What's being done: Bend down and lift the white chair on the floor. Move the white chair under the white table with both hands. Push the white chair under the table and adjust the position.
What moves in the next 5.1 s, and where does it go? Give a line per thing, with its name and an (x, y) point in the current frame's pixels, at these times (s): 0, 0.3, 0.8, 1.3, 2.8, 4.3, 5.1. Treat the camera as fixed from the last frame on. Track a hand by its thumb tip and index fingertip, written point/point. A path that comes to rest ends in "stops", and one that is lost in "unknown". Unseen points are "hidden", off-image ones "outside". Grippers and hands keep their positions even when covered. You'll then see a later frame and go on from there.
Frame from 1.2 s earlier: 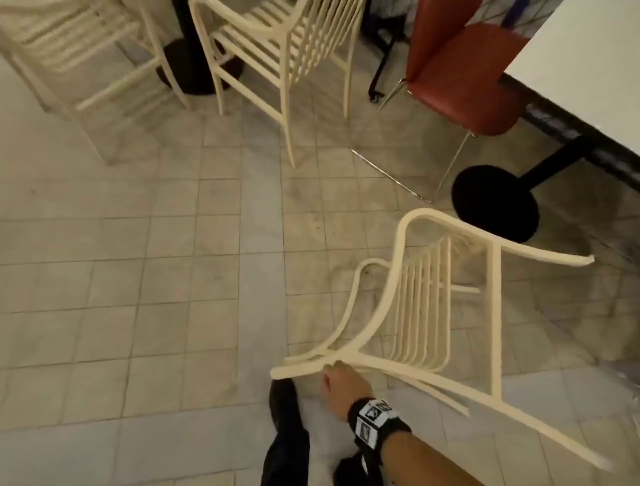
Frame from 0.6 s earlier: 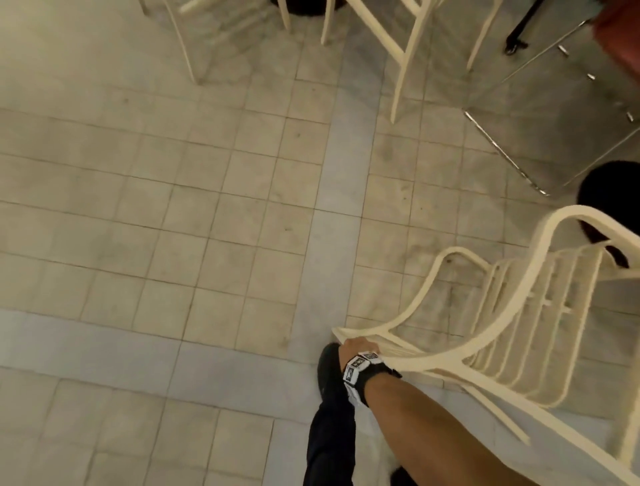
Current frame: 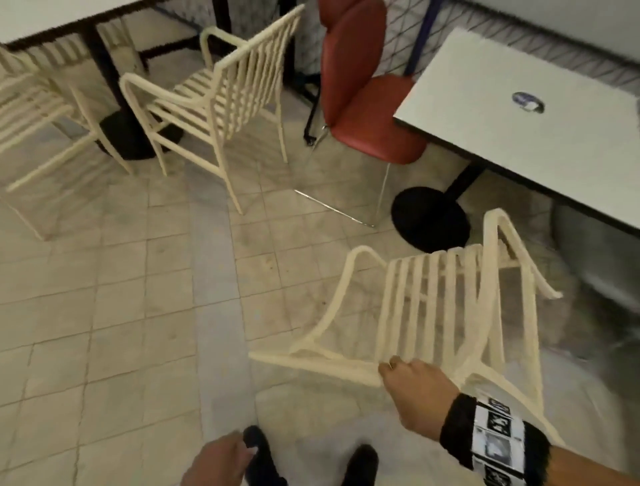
white slatted armchair: hidden (508, 353) (600, 403) (546, 395) (489, 311) (504, 206) (508, 215)

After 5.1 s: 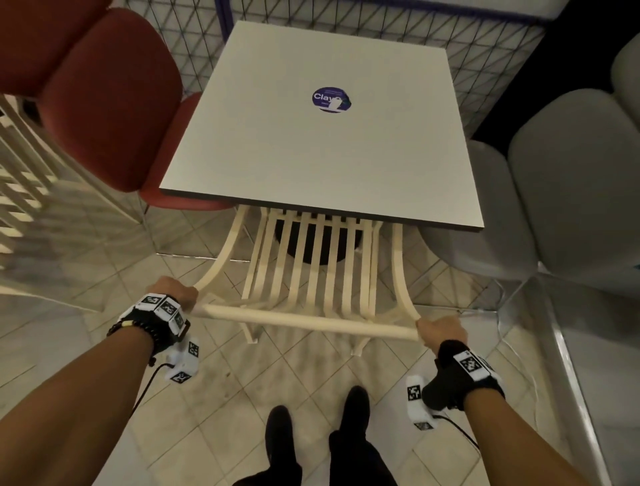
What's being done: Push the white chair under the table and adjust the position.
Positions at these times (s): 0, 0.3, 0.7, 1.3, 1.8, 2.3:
left hand: (189, 294)/(180, 304) (188, 308)/(182, 320) (199, 300)/(192, 311) (202, 294)/(198, 309) (197, 291)/(191, 303) (210, 282)/(205, 291)
right hand: (421, 323)/(429, 335) (422, 331)/(431, 344) (428, 315)/(432, 332) (425, 310)/(431, 325) (423, 311)/(425, 326) (395, 318)/(401, 310)

